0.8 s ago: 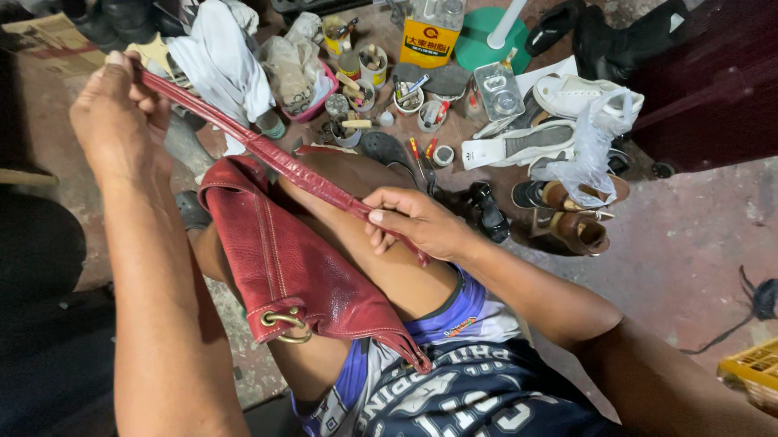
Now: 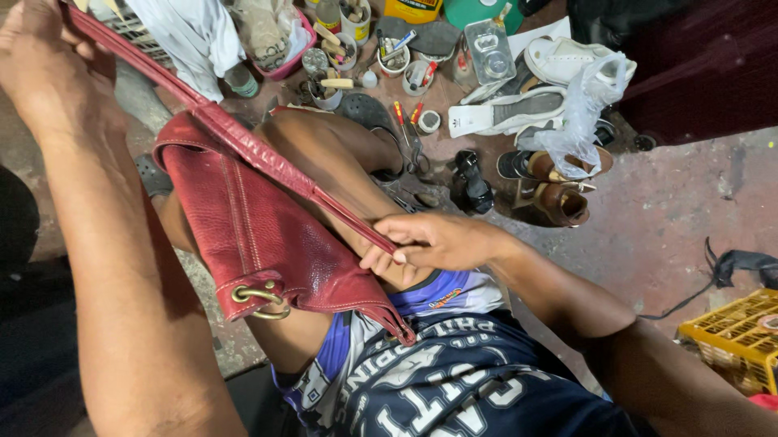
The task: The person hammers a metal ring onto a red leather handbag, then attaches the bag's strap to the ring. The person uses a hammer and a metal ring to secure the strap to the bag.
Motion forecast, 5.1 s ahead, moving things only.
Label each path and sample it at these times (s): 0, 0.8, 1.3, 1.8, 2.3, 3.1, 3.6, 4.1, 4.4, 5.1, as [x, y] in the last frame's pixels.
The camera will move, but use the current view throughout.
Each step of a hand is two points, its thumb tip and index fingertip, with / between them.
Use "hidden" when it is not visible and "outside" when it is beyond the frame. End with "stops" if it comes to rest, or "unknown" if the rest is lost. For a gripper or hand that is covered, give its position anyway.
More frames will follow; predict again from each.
red leather strap: [253, 151] [284, 152] [266, 128] [245, 130] [274, 92] [250, 160] [244, 181] [273, 179] [306, 209] [466, 315]
left hand: outside/[63, 20] outside/[122, 8] [54, 18]/[92, 19] [54, 32]/[90, 34] [30, 39]/[72, 32] [6, 57]/[48, 49] [26, 38]/[65, 33] outside/[36, 12] outside/[65, 52] [263, 252]/[253, 195]
right hand: [397, 255]/[367, 249] [413, 288]/[389, 280] [413, 259]/[393, 214] [402, 266]/[381, 222] [416, 254]/[396, 216] [401, 282]/[381, 243] [418, 312]/[410, 271] [429, 294]/[406, 262] [432, 282]/[418, 259] [338, 250]/[346, 254]

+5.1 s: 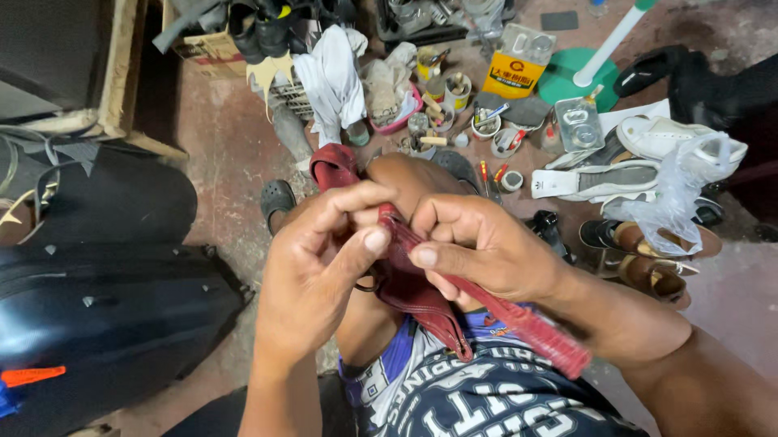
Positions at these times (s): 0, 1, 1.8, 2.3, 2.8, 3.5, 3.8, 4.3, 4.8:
red leather strap: [525, 325] [548, 354] [522, 380] [514, 386] [510, 398] [519, 369] [523, 371] [505, 387] [519, 388]
red leather handbag with brass ring: [399, 279] [379, 220] [377, 219] [376, 218] [375, 217] [373, 213] [375, 211] stops
left hand: [374, 239]/[374, 200] [393, 295]/[397, 293] [397, 303]/[392, 309] [395, 307]/[387, 314] [393, 306]/[396, 313] [415, 303]/[405, 313] [416, 299]/[403, 315] [404, 308]/[407, 313] [411, 309]/[404, 315]
right hand: [423, 254]/[428, 262] [450, 299]/[447, 289] [441, 313]/[441, 293] [436, 312]/[434, 277] [435, 325]/[435, 296] [453, 286]/[447, 271] [455, 288]/[450, 269] [447, 306]/[450, 283] [448, 311]/[448, 284]

